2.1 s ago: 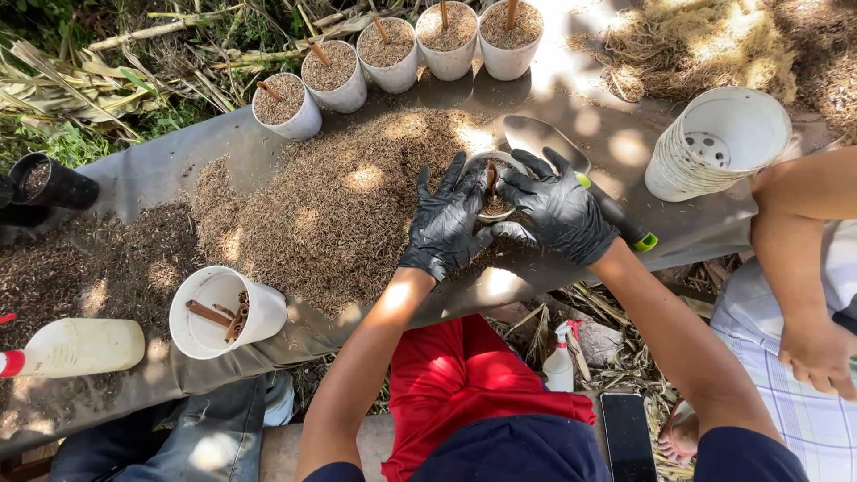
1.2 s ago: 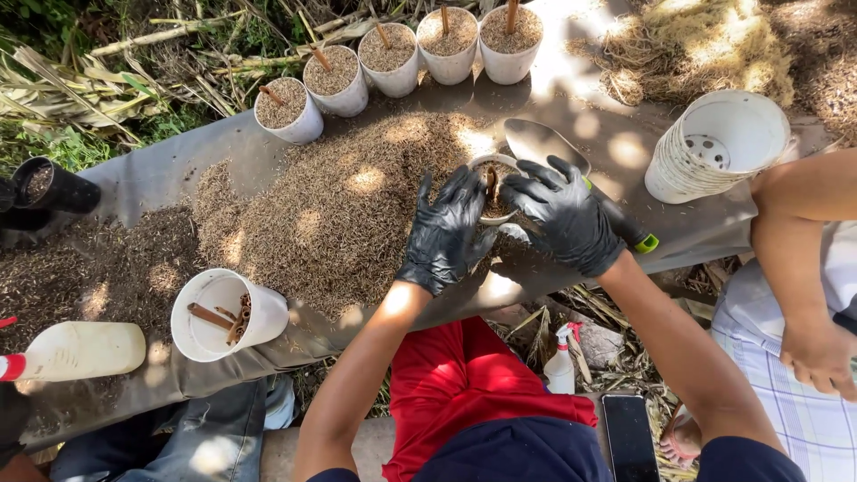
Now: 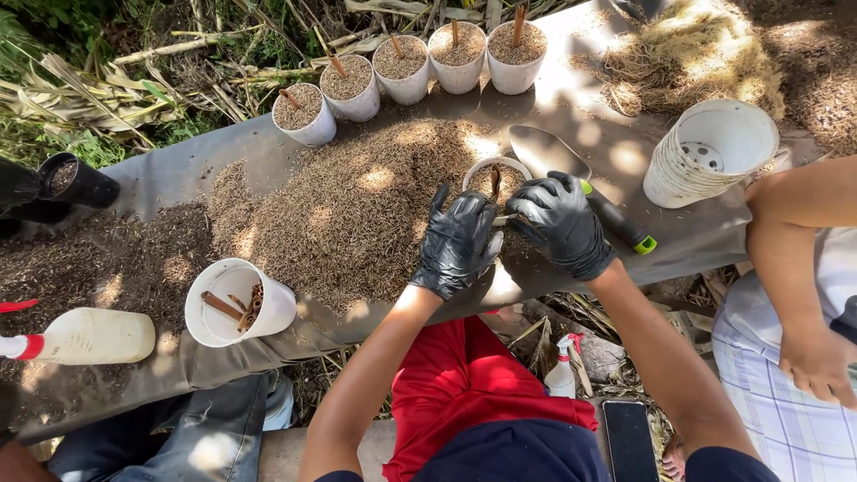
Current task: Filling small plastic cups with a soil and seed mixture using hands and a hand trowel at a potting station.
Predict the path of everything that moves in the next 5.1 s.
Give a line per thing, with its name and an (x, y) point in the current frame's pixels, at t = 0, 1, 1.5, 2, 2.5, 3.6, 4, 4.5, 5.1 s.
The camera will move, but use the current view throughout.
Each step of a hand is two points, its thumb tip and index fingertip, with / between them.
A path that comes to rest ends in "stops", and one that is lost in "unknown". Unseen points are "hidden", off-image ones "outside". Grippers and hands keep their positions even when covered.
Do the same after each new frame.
hand trowel with black and green handle: (584, 187) (584, 187) (584, 187) (584, 187) (586, 190) (535, 258) (589, 267) (628, 203) (636, 231)
left hand: (503, 240)/(500, 206) (491, 218)/(488, 218) (494, 227)/(492, 214) (466, 303)/(470, 289) (481, 333)/(488, 328) (456, 342)/(462, 332) stops
right hand: (508, 223)/(515, 204) (506, 219)/(520, 217) (495, 211)/(513, 219) (501, 202)/(511, 210) (594, 224)/(603, 193) (559, 275)/(543, 255) (608, 287)/(597, 265) (644, 217)/(658, 197) (657, 236)/(655, 223)

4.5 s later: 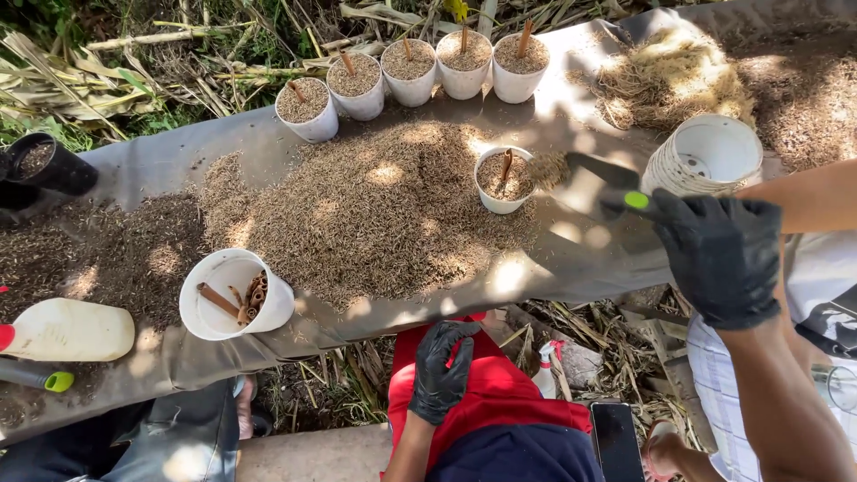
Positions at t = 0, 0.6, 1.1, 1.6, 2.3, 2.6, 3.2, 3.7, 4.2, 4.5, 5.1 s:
white plastic cup with soil mix and cinnamon stick: (506, 179) (506, 179) (506, 179) (506, 179) (506, 179) (506, 179) (508, 177) (511, 181) (514, 183) (515, 185) (455, 147)
hand trowel with black and green handle: (635, 199) (641, 226) (517, 234) (575, 266) (594, 265) (650, 238) (615, 173) (620, 172) (623, 175) (616, 175) (566, 232)
left hand: (464, 338)/(476, 326) (461, 334)/(471, 323) (459, 336)/(470, 326) (458, 334)/(466, 324) (455, 314)/(462, 302) (489, 251)/(468, 215) (525, 203)/(481, 140) (527, 210)/(491, 138) (526, 214)/(493, 143) (525, 214)/(496, 146) (485, 173)/(417, 108)
right hand: (652, 212)/(664, 193) (662, 230)/(661, 218) (540, 244)/(539, 236) (596, 272)/(581, 255) (615, 281)/(608, 261) (674, 255)/(678, 243) (639, 184)/(636, 167) (634, 175)/(641, 165) (638, 172)/(647, 167) (671, 172)/(641, 161) (590, 245)/(578, 231)

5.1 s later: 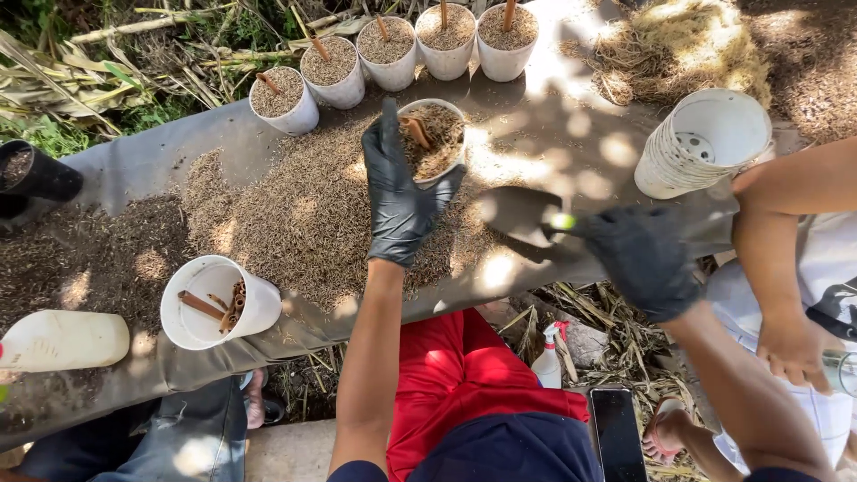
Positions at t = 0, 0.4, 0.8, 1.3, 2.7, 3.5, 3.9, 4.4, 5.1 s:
white plastic cup with soil mix and cinnamon stick: (430, 142) (422, 155) (482, 166) (489, 180) (493, 180) (433, 171) (474, 177) (488, 184) (492, 183)
hand trowel with black and green handle: (560, 222) (544, 221) (657, 205) (608, 182) (614, 164) (519, 217) (632, 208) (605, 183) (605, 181)
left hand: (466, 167)/(384, 102) (459, 184)/(382, 113) (513, 190)/(447, 124) (500, 206)/(465, 143) (508, 204)/(466, 143) (459, 195)/(396, 122) (501, 196)/(437, 134) (505, 215)/(462, 147) (509, 208)/(457, 146)
right hand: (584, 237)/(572, 222) (566, 238)/(565, 225) (676, 223)/(676, 205) (634, 186)/(631, 176) (643, 155)/(644, 154) (542, 235)/(546, 227) (650, 226)/(649, 203) (631, 197)/(629, 177) (628, 189)/(628, 177)

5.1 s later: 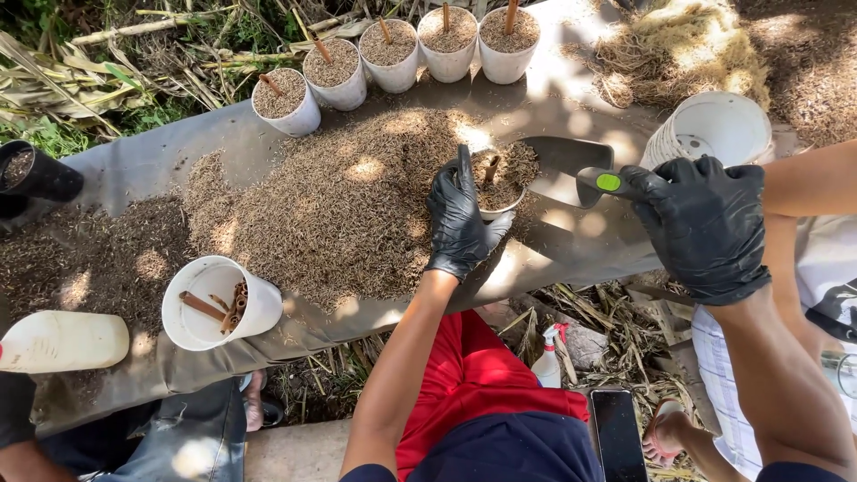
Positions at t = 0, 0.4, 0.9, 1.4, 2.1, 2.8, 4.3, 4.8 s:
hand trowel with black and green handle: (608, 182) (613, 179) (596, 168) (600, 178) (600, 188) (615, 189) (573, 177) (576, 175)
left hand: (512, 209)/(460, 147) (516, 205)/(466, 147) (518, 204)/(467, 149) (515, 206)/(466, 152) (507, 220)/(470, 164) (510, 221)/(460, 151) (473, 231)/(464, 152) (504, 229)/(471, 161)
right hand: (631, 190)/(631, 178) (638, 187)/(638, 180) (647, 161)/(614, 154) (630, 183)/(618, 167) (629, 203)/(625, 181) (638, 206)/(631, 181) (591, 198)/(592, 187) (549, 209)/(563, 172)

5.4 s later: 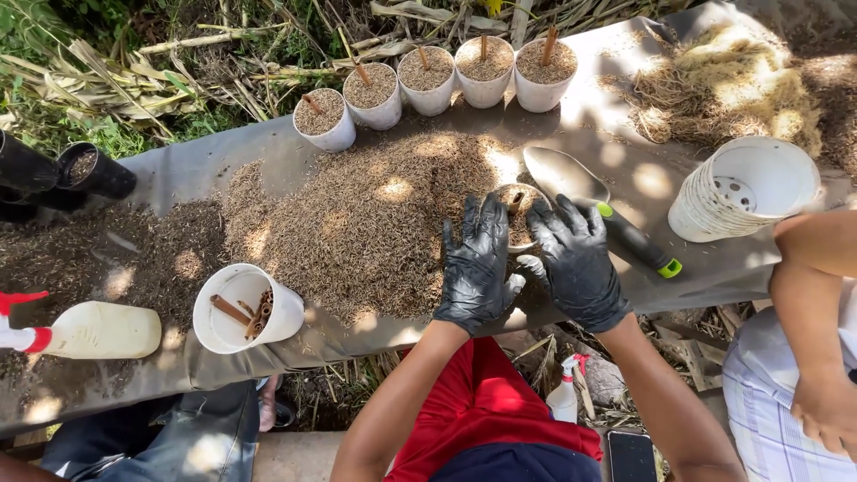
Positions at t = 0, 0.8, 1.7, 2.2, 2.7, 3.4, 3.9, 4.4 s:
left hand: (521, 285)/(507, 207) (515, 262)/(500, 187) (516, 269)/(507, 193) (532, 292)/(517, 220) (524, 297)/(522, 230) (516, 279)/(510, 221) (527, 261)/(499, 187) (524, 264)/(514, 191)
right hand: (523, 257)/(533, 212) (534, 234)/(516, 194) (544, 243)/(524, 205) (501, 280)/(521, 228) (507, 275)/(519, 217) (544, 202)/(524, 169) (522, 243)/(515, 196) (518, 253)/(510, 210)

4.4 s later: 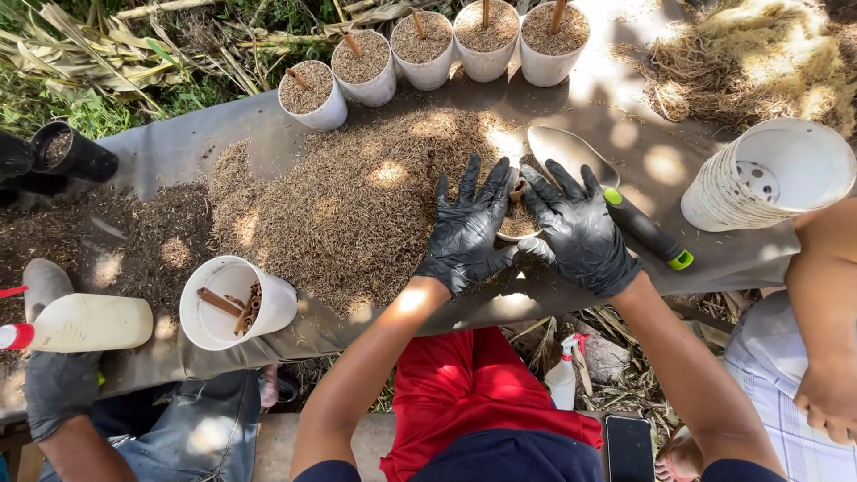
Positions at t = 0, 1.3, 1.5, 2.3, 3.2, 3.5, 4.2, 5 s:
left hand: (527, 254)/(518, 176) (523, 254)/(509, 163) (528, 257)/(509, 166) (532, 256)/(510, 180) (529, 285)/(523, 212) (528, 290)/(532, 224) (518, 267)/(506, 201) (517, 257)/(508, 177)
right hand: (521, 242)/(514, 195) (529, 218)/(520, 181) (531, 219)/(522, 183) (505, 249)/(521, 187) (516, 263)/(532, 201) (516, 260)/(524, 206) (525, 244)/(533, 185) (524, 233)/(525, 180)

